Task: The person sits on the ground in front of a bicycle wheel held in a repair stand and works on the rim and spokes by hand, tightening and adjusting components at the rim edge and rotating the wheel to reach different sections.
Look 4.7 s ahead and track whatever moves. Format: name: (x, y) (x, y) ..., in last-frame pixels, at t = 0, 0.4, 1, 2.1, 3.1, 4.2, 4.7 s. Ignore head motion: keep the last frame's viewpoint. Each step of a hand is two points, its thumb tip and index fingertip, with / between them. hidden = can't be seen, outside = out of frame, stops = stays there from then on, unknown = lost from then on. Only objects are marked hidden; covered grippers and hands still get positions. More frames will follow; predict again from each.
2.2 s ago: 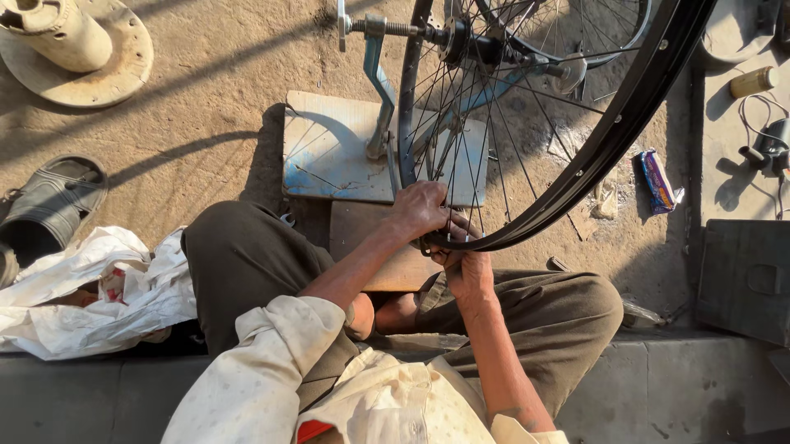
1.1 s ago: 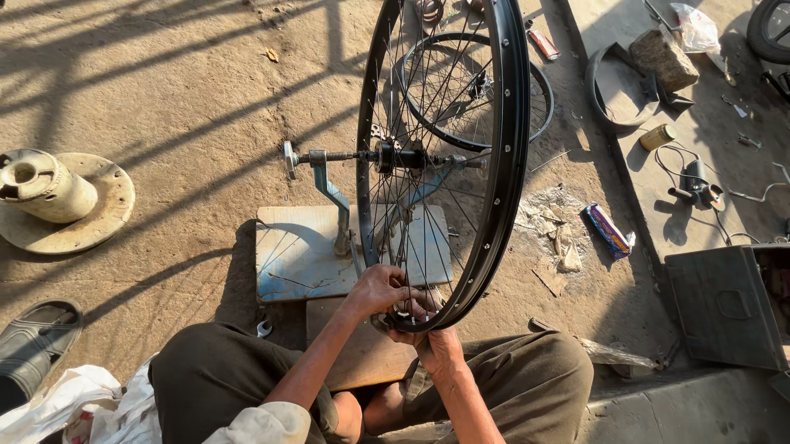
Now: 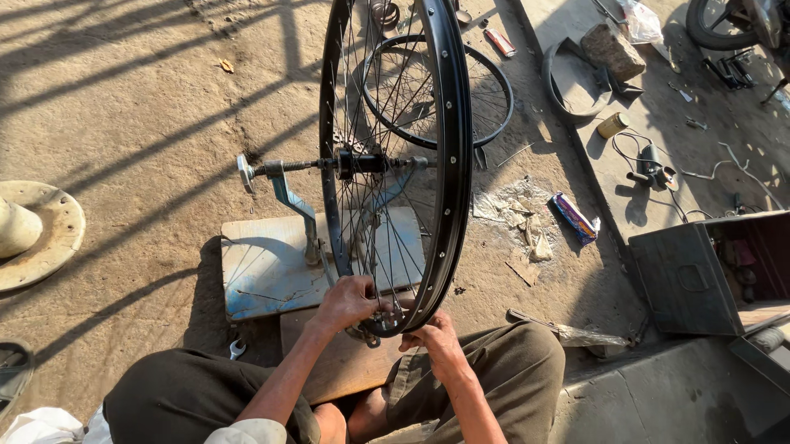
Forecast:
black spoked bicycle wheel: (393, 163) (423, 184) (436, 197) (443, 213) stops
left hand: (392, 308)/(371, 303) (393, 294)/(378, 291) (384, 304)/(399, 287) (394, 299)/(380, 284) (394, 258)/(364, 226) (390, 286)/(381, 290) (402, 291)/(394, 294)
right hand: (409, 318)/(401, 307) (395, 306)/(393, 289) (412, 321)/(405, 305) (412, 310)/(409, 299) (401, 309)/(393, 301) (393, 302)/(390, 293) (407, 301)/(396, 297)

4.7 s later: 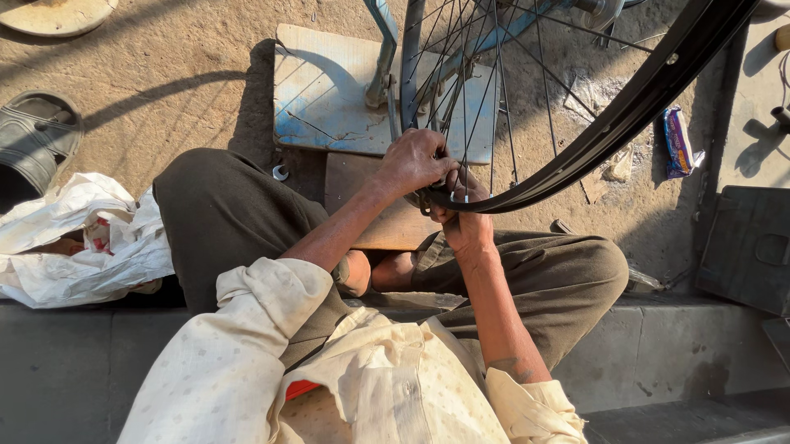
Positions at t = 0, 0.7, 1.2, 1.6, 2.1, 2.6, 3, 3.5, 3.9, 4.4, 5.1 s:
small round metal spoke wrench: (436, 175) (442, 180) (465, 186) (441, 167) (438, 174) (445, 175) (452, 176) (447, 174) (456, 184) (440, 164) (440, 177)
left hand: (455, 165)/(444, 166) (452, 169)/(450, 148) (463, 163)/(441, 139) (457, 148)/(436, 137) (448, 162)/(439, 161) (460, 164)/(452, 165) (451, 185)/(458, 173) (451, 146)/(437, 149) (469, 147)/(447, 113) (463, 126)/(451, 112) (456, 169)/(457, 158)
right hand: (457, 177)/(446, 170) (446, 175)/(447, 147) (478, 189)/(485, 175) (450, 170)/(457, 148) (448, 172)/(453, 162) (461, 163)/(446, 169) (461, 185)/(457, 166) (455, 182)/(459, 163) (469, 168)/(467, 160) (449, 169)/(452, 155) (451, 177)/(456, 160)

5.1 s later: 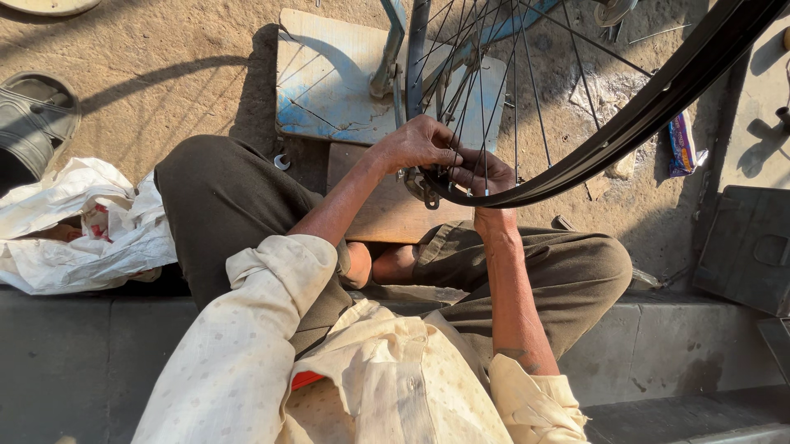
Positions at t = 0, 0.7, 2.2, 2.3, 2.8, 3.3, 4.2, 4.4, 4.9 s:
black spoked bicycle wheel: (546, 80) (550, 68) (545, 91) (544, 89) (543, 83) (543, 76) (544, 35) stops
left hand: (459, 162)/(460, 151) (457, 167)/(436, 160) (459, 171)/(434, 158) (463, 172)/(438, 154) (447, 155)/(442, 143) (450, 96)/(450, 104) (274, 234)/(280, 241) (279, 230)/(284, 237) (285, 230)/(289, 237)
right hand: (454, 170)/(459, 153) (463, 177)/(455, 167) (461, 175)/(454, 165) (460, 173)/(454, 160) (452, 167)/(449, 145) (447, 171)/(450, 163) (505, 224)/(499, 226) stops

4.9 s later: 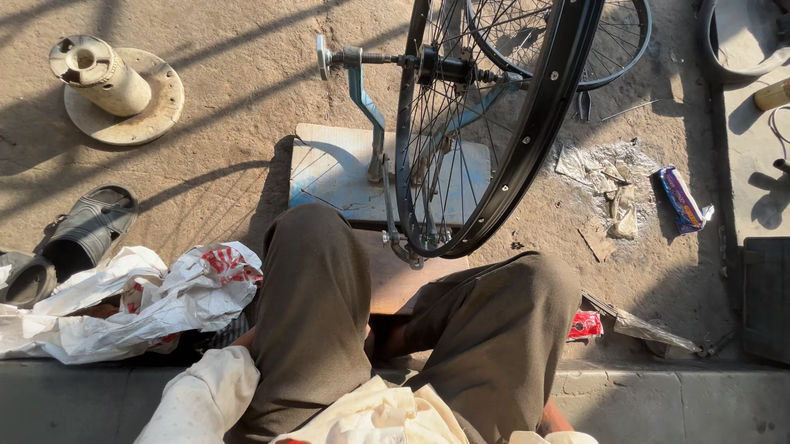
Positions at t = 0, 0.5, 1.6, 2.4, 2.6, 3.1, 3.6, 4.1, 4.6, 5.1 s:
black spoked bicycle wheel: (488, 105) (488, 105) (511, 154) (524, 169) (526, 168) (528, 164) (529, 165) (506, 155) (523, 171) (517, 170)
left hand: (302, 310)/(306, 317) (249, 188)/(257, 194) (404, 214)/(410, 228) (402, 220)/(407, 238) stops
right hand: (514, 296)/(512, 299) (550, 301)/(547, 304) (541, 228)/(539, 216) (450, 293)/(452, 278) (454, 289)/(456, 279) (457, 289)/(460, 279) (458, 288)/(460, 280) (609, 258)/(599, 232) (438, 304)/(444, 287) (453, 283)/(458, 270)

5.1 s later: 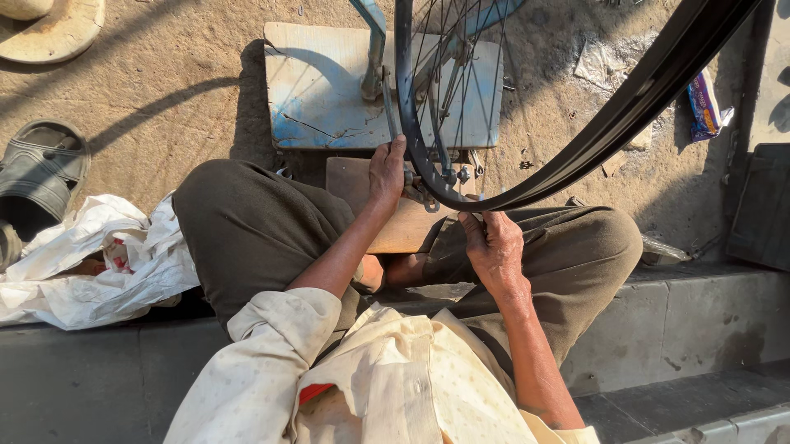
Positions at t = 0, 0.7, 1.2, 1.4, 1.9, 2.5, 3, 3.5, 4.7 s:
left hand: (400, 136)/(405, 155) (400, 134)/(403, 155) (401, 134)/(404, 154) (400, 134)/(405, 153) (402, 132)/(405, 154) (402, 131)/(406, 152) (401, 128)/(408, 146) (398, 117)/(394, 129) (477, 115)/(459, 95)
right hand: (462, 214)/(468, 200) (463, 214)/(487, 181) (588, 186)/(602, 160) (469, 210)/(472, 189) (467, 205)/(484, 178) (454, 197)/(451, 183) (466, 202)/(466, 187) (492, 203)/(500, 185) (494, 190)/(503, 157)

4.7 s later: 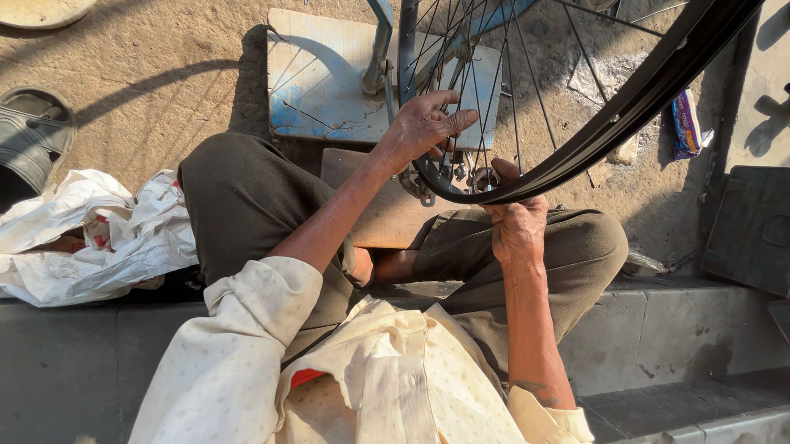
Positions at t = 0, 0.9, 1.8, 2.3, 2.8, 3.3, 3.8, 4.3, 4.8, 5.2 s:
small round metal spoke wrench: (484, 179) (455, 144) (442, 157) (442, 158) (441, 164) (441, 160) (452, 164) (447, 168) hidden hidden
left hand: (475, 116)/(457, 96) (450, 132)/(450, 138) (441, 153)/(447, 150) (445, 152)/(449, 151) (453, 156)/(450, 157) (446, 147)/(449, 146) (451, 165)/(454, 153) (451, 165)/(444, 154) (460, 164)/(439, 153) (461, 148)/(445, 131)
right hand: (487, 191)/(497, 159) (471, 145)/(473, 129) (447, 160)/(450, 149) (446, 163)/(452, 151) (453, 166)/(457, 152) (445, 164)/(452, 151) (470, 172)/(472, 160) (456, 177)/(456, 162) (462, 169)/(453, 165) (455, 167)/(459, 144)

